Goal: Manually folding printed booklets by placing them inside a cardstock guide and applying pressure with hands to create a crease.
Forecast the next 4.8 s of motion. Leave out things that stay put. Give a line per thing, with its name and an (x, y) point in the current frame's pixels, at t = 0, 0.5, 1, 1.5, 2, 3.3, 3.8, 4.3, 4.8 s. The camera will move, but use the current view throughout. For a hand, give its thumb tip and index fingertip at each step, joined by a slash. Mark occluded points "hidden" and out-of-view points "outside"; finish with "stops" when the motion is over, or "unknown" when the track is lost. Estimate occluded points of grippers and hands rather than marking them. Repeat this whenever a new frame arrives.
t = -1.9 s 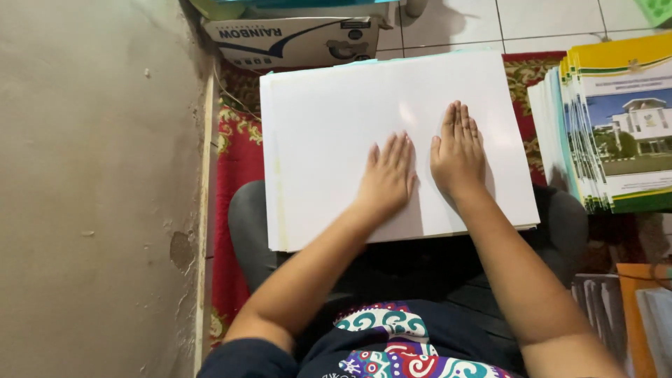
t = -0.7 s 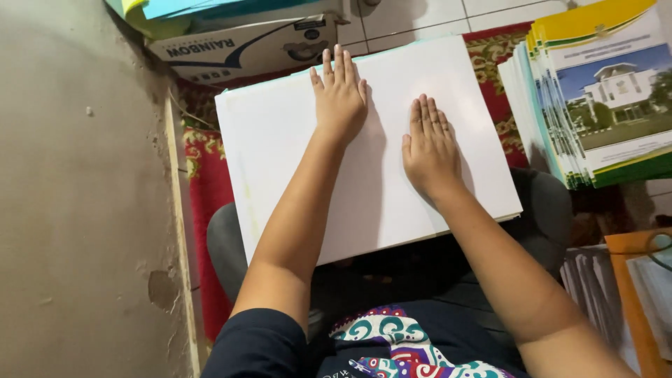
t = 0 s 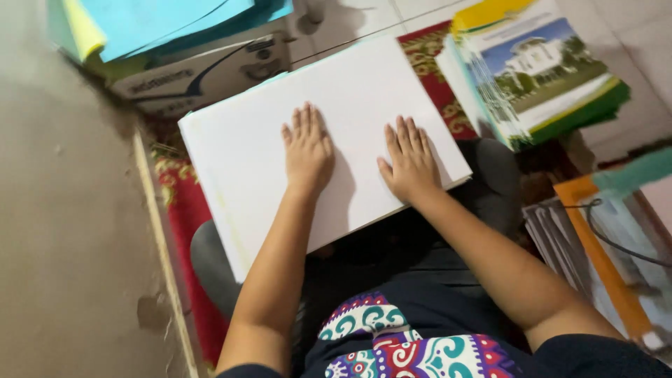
yellow and green booklet cover with building photo: (539, 65) (539, 65) (536, 74) (542, 69) (402, 104) (389, 128) (384, 127) (387, 113) (327, 148)
left hand: (325, 140)/(315, 108) (326, 141)/(316, 108) (326, 140)/(317, 108) (329, 138)/(319, 106) (329, 131)/(310, 107) (334, 157)/(320, 120) (335, 158)/(320, 120) (324, 136)/(320, 118) (130, 176)/(136, 143)
right hand: (380, 160)/(388, 126) (510, 132)/(521, 123) (516, 137)/(533, 120) (542, 120)/(541, 120) (397, 184)/(400, 173) (455, 135)/(450, 112) (441, 121)/(442, 109) (401, 135)/(386, 125) (332, 187)/(326, 158)

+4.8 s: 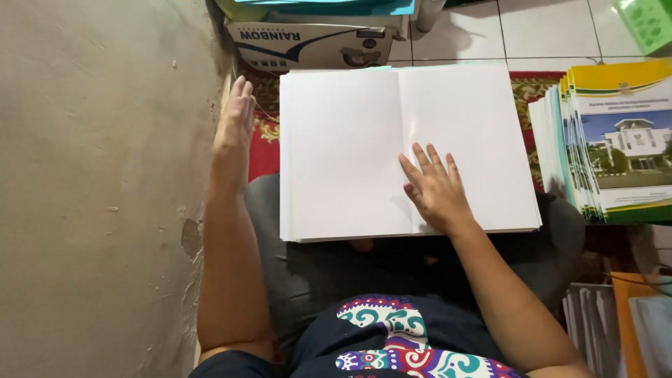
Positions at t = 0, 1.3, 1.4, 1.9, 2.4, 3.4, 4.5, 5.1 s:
left hand: (243, 108)/(253, 81) (390, 128)/(386, 98) (389, 127)/(384, 98) (389, 129)/(385, 100) (387, 127)/(380, 97) (388, 126)/(381, 97) (419, 96)/(409, 70) (382, 122)/(382, 90)
right hand: (402, 188)/(400, 159) (397, 125)/(392, 97) (393, 117)/(389, 89) (406, 189)/(399, 161) (392, 117)/(387, 88) (437, 107)/(445, 80) (450, 139)/(459, 115) (409, 172)/(399, 139)

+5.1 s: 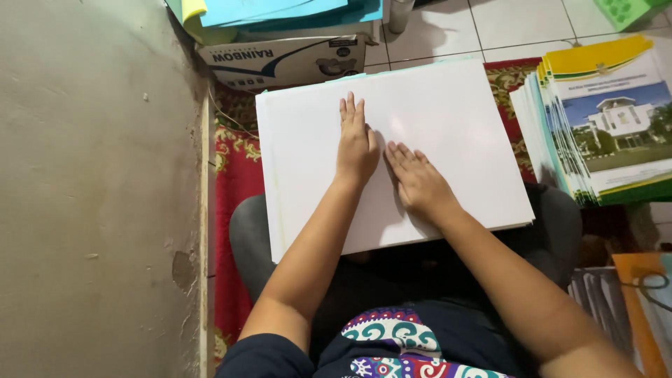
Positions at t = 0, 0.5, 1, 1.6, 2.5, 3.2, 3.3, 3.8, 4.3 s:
left hand: (365, 132)/(361, 100) (375, 134)/(365, 106) (372, 135)/(364, 104) (371, 133)/(359, 104) (389, 94)/(373, 68) (412, 208)/(402, 175) (405, 178)/(396, 149) (392, 93)/(376, 67) (385, 146)/(376, 118)
right hand: (399, 180)/(385, 148) (375, 118)/(370, 88) (392, 173)/(383, 144) (426, 102)/(448, 77) (438, 129)/(457, 102) (440, 128)/(459, 103) (439, 128)/(458, 103) (437, 129)/(453, 103) (425, 142)/(438, 111)

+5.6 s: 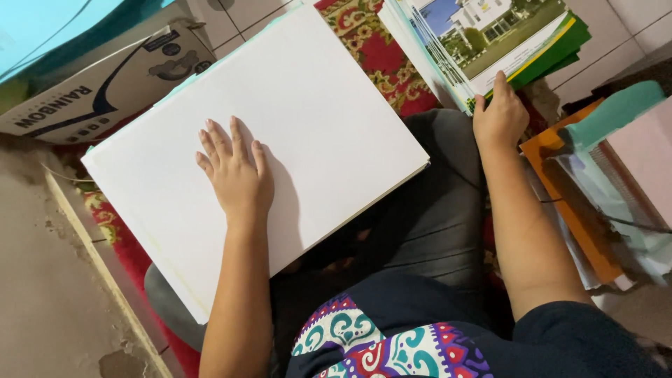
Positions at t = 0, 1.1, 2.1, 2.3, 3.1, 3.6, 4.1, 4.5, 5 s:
yellow and green booklet cover with building photo: (488, 23) (489, 5) (295, 104) (308, 98) (314, 127) (314, 129) (312, 131) (310, 109) (254, 167)
left hand: (258, 144)/(234, 119) (260, 140)/(233, 115) (254, 146)/(233, 125) (255, 145)/(228, 128) (254, 157)/(232, 132) (257, 159)/(236, 131) (255, 157)/(236, 131) (256, 157)/(241, 128) (88, 221)/(80, 196)
right hand: (479, 98)/(503, 75) (505, 79)/(509, 75) (373, 109)/(376, 93) (402, 98)/(399, 90) (417, 138)/(408, 121) (415, 140)/(403, 124) (404, 124)/(394, 121) (343, 125)/(323, 116) (273, 203)/(261, 174)

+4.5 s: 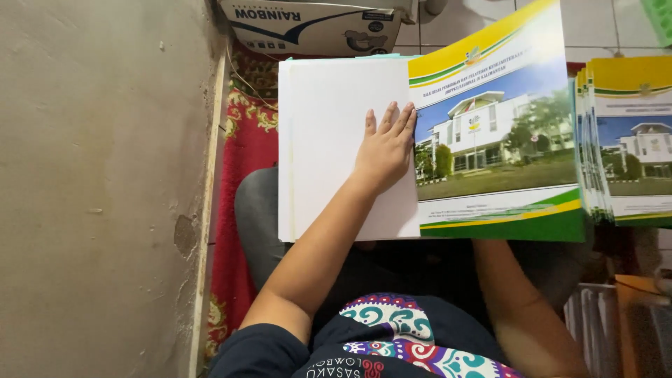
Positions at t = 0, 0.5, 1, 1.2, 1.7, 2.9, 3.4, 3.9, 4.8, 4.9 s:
yellow and green booklet cover with building photo: (491, 132) (416, 148) stops
left hand: (410, 143)/(414, 114) (273, 109)/(275, 88) (402, 127)/(399, 94) (399, 129)/(396, 96) (398, 131)/(394, 98) (409, 123)/(389, 93) (398, 130)/(394, 95) (393, 130)/(388, 94) stops
right hand: (513, 161)/(495, 144) (415, 186)/(410, 158) (414, 180)/(411, 150) (411, 161)/(405, 131) (412, 187)/(411, 154) (406, 111)/(397, 77) (419, 180)/(410, 144) (404, 93)/(396, 62) (411, 100)/(400, 69) (409, 86)/(400, 55)

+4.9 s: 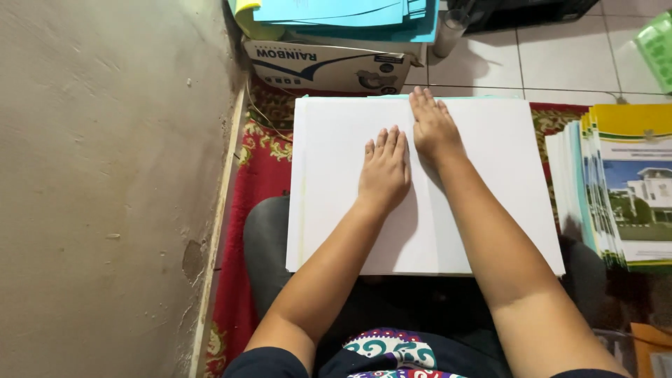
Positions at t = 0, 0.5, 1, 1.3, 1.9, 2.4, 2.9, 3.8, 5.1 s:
yellow and green booklet cover with building photo: (644, 185) (644, 185) (644, 185) (644, 185) (644, 185) (644, 185) (644, 185) (644, 185) outside
left hand: (403, 164)/(402, 134) (405, 166)/(406, 134) (434, 221)/(428, 189) (430, 140)/(418, 112) (445, 253)/(455, 219) (443, 120)/(434, 92) (450, 238)/(449, 203) (449, 341)/(443, 335) (422, 185)/(425, 189)
right hand: (420, 124)/(411, 95) (449, 162)/(448, 133) (462, 175)/(467, 144) (460, 178)/(465, 148) (466, 171)/(470, 144) (470, 172)/(475, 146) (465, 171)/(468, 147) (512, 325)/(526, 298) outside

